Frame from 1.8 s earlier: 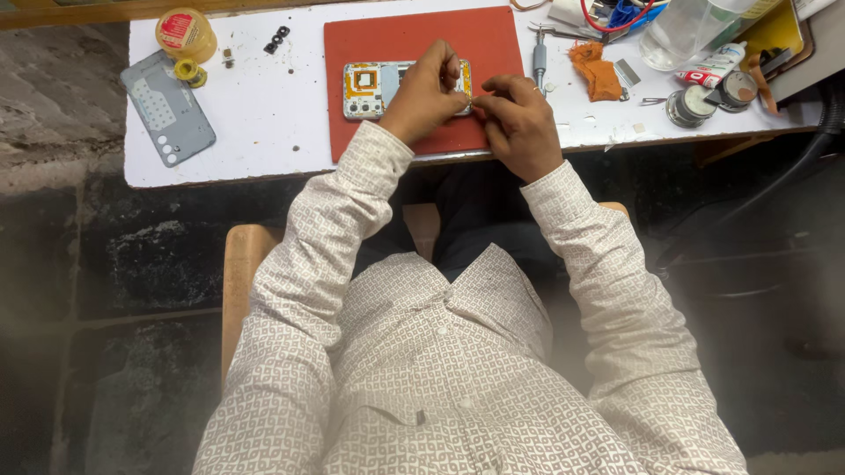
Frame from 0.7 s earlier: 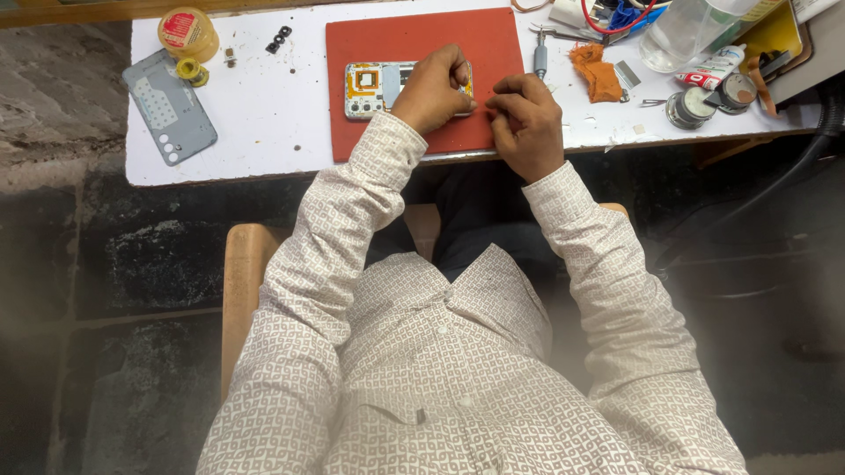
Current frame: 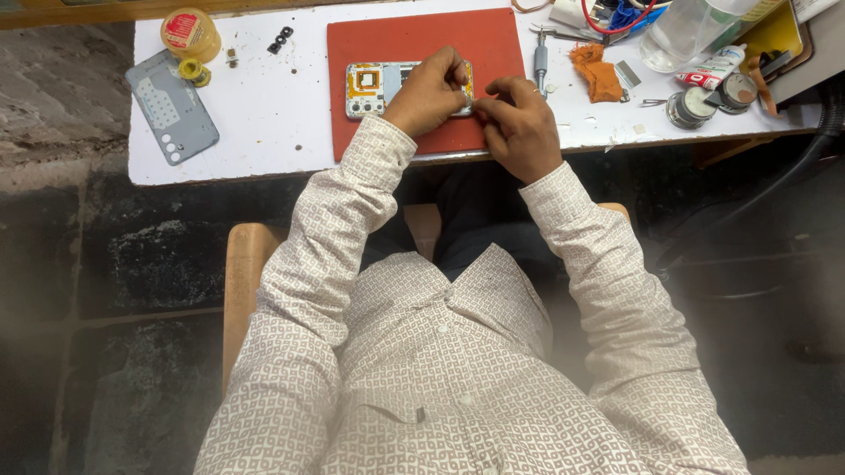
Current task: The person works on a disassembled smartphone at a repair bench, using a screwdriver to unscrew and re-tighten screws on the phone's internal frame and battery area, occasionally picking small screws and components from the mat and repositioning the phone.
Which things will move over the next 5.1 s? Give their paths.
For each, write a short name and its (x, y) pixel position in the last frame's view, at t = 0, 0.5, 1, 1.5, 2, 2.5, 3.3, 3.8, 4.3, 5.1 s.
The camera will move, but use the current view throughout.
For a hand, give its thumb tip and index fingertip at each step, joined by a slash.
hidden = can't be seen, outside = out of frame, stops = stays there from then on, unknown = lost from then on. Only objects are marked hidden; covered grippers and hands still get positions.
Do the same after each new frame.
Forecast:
grey precision screwdriver: (540, 61) (540, 61) (540, 61) (540, 61) (540, 61) (540, 61) (537, 64) (547, 90) (470, 38) (454, 56)
left hand: (484, 91)/(475, 71) (474, 70)/(475, 57) (479, 82)/(476, 57) (493, 105)/(490, 73) (443, 242)/(435, 239) (413, 255)/(411, 253) (393, 79)/(397, 77) (442, 60)/(438, 57) (451, 85)/(449, 26) (443, 88)/(444, 84)
right hand: (479, 108)/(465, 89) (469, 101)/(463, 85) (467, 116)/(456, 100) (475, 122)/(473, 104) (495, 107)/(495, 102) (457, 197)/(472, 192) (529, 59)/(555, 20) (548, 109)/(562, 87) (485, 70)/(480, 48) (462, 96)/(460, 74)

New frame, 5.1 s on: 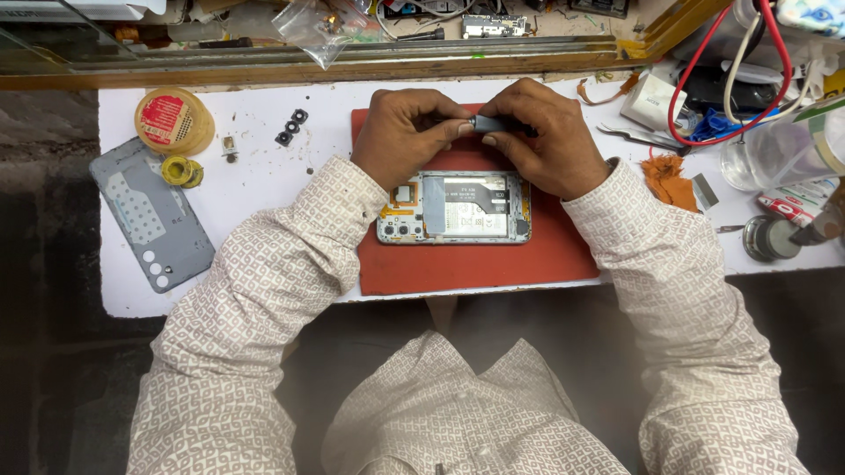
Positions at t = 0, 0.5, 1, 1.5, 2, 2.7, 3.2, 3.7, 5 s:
grey precision screwdriver: (494, 124) (527, 102) (510, 131) (507, 123) (502, 128) (502, 123) (505, 120) stops
left hand: (466, 128)/(466, 123) (447, 93)/(450, 86) (463, 111)/(472, 97) (480, 132)/(483, 99) (468, 123)/(478, 128) (464, 131)/(469, 133) (441, 145)/(437, 134) (439, 134)/(431, 131) (472, 130)/(474, 127)
right hand: (487, 139)/(487, 115) (514, 115)/(527, 87) (487, 138)/(493, 115) (488, 131)/(489, 114) (486, 141)/(477, 118) (481, 138)/(484, 123) (485, 133)/(486, 115) (488, 135)/(485, 117) (482, 130)/(501, 101)

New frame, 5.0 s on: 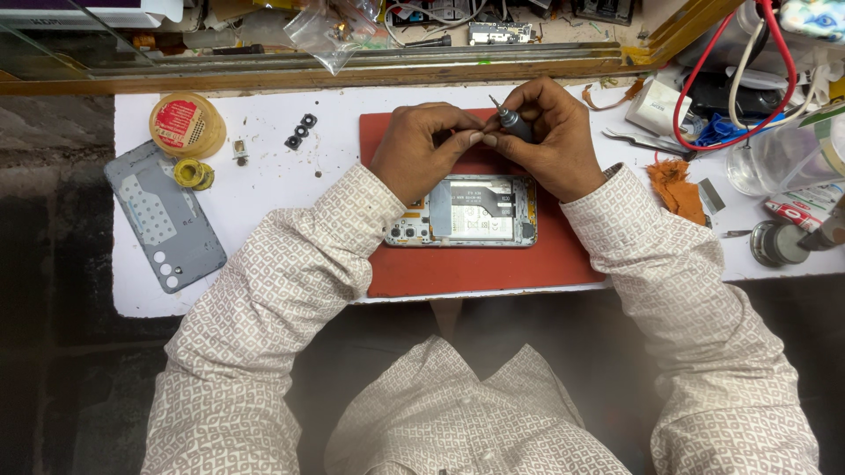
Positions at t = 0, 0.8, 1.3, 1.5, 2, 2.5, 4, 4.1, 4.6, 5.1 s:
left hand: (478, 136)/(479, 133) (473, 130)/(482, 125) (477, 135)/(484, 128) (479, 136)/(483, 132) (481, 140)/(480, 129) (484, 141)/(478, 139) (473, 145)/(472, 138) (473, 144)/(470, 138) (448, 141)/(442, 139) (475, 144)/(468, 137)
right hand: (488, 137)/(506, 108) (489, 141)/(507, 108) (487, 138)/(505, 105) (493, 137)/(515, 110) (497, 127)/(524, 104) (494, 130)/(514, 105) (489, 142)/(498, 115) (492, 140)/(498, 115) (492, 135)/(500, 112) (494, 142)/(496, 117)

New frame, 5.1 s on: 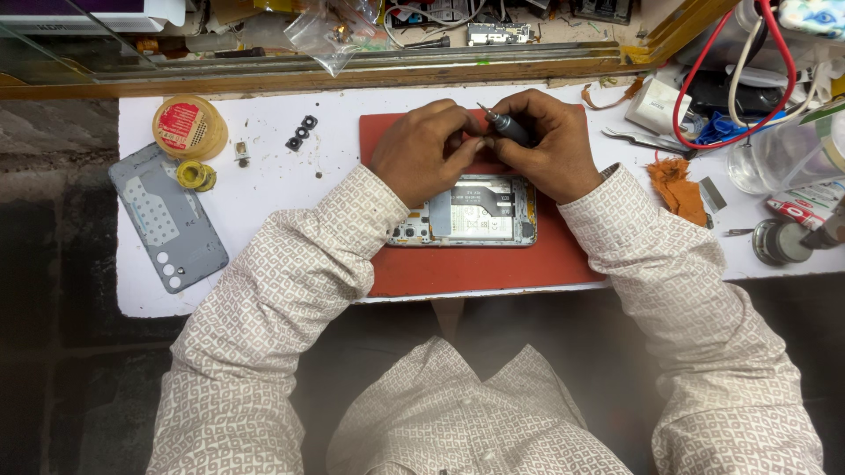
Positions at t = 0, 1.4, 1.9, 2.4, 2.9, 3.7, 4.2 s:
grey precision screwdriver: (510, 128) (510, 130) (550, 113) (553, 112) (559, 99) (554, 99) (533, 118)
left hand: (476, 145)/(469, 137) (482, 146)/(471, 142) (475, 142)/(466, 139) (444, 108)/(437, 112) (432, 135)/(414, 121) (445, 136)/(453, 131) (453, 130)/(445, 123)
right hand: (495, 143)/(497, 118) (490, 147)/(496, 120) (540, 125)/(540, 106) (538, 122)/(543, 102) (539, 107)/(550, 92) (535, 105)/(546, 87) (516, 129)/(522, 106)

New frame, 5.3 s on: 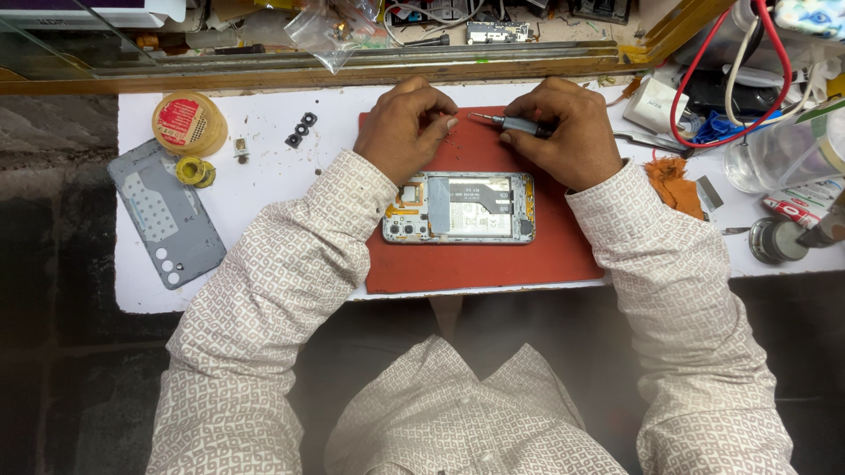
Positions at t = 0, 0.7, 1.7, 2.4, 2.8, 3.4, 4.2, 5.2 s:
grey precision screwdriver: (523, 125) (573, 123) (549, 118) (509, 136) (509, 135) (509, 137) (529, 114) (530, 115)
left hand: (454, 123)/(451, 117) (451, 116)/(446, 115) (469, 138)/(458, 112) (474, 141)/(478, 126) (477, 142)/(478, 128) (475, 144)/(477, 133) (443, 90)/(439, 84) (471, 118)/(471, 114)
right hand: (506, 138)/(513, 115) (568, 128)/(564, 117) (541, 134)/(542, 108) (499, 146)/(497, 124) (496, 148)/(497, 125) (497, 154)/(501, 130) (519, 122)/(522, 107) (520, 128)/(531, 107)

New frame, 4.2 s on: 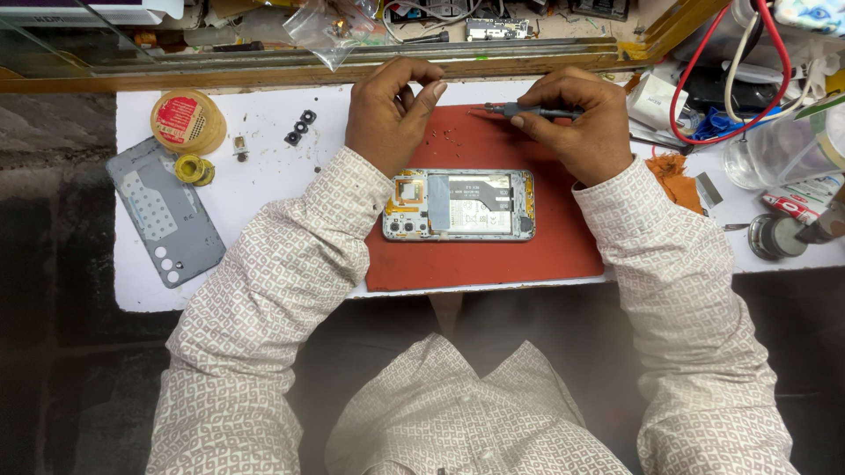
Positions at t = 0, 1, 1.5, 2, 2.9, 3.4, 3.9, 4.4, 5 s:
grey precision screwdriver: (528, 112) (529, 112) (528, 116) (530, 113) (534, 103) (545, 91) (628, 173) (575, 221) (572, 219)
opened smartphone with exposed battery: (458, 205) (458, 205) (458, 205) (458, 205) (458, 205) (458, 205) (448, 191) stops
left hand: (442, 88)/(438, 82) (471, 116)/(471, 112) (471, 124)/(456, 120) (467, 126)/(452, 123) (475, 124)/(455, 121) (472, 113)/(458, 97) (405, 226)/(388, 146) (407, 245)/(381, 158) (409, 248)/(384, 160)
right hand: (518, 120)/(521, 104) (520, 126)/(530, 105) (521, 127)/(527, 110) (524, 118)/(540, 82) (538, 97)/(557, 88) (547, 93)/(581, 74) (620, 178)/(670, 142) (575, 233)/(582, 204) (569, 230)/(578, 203)

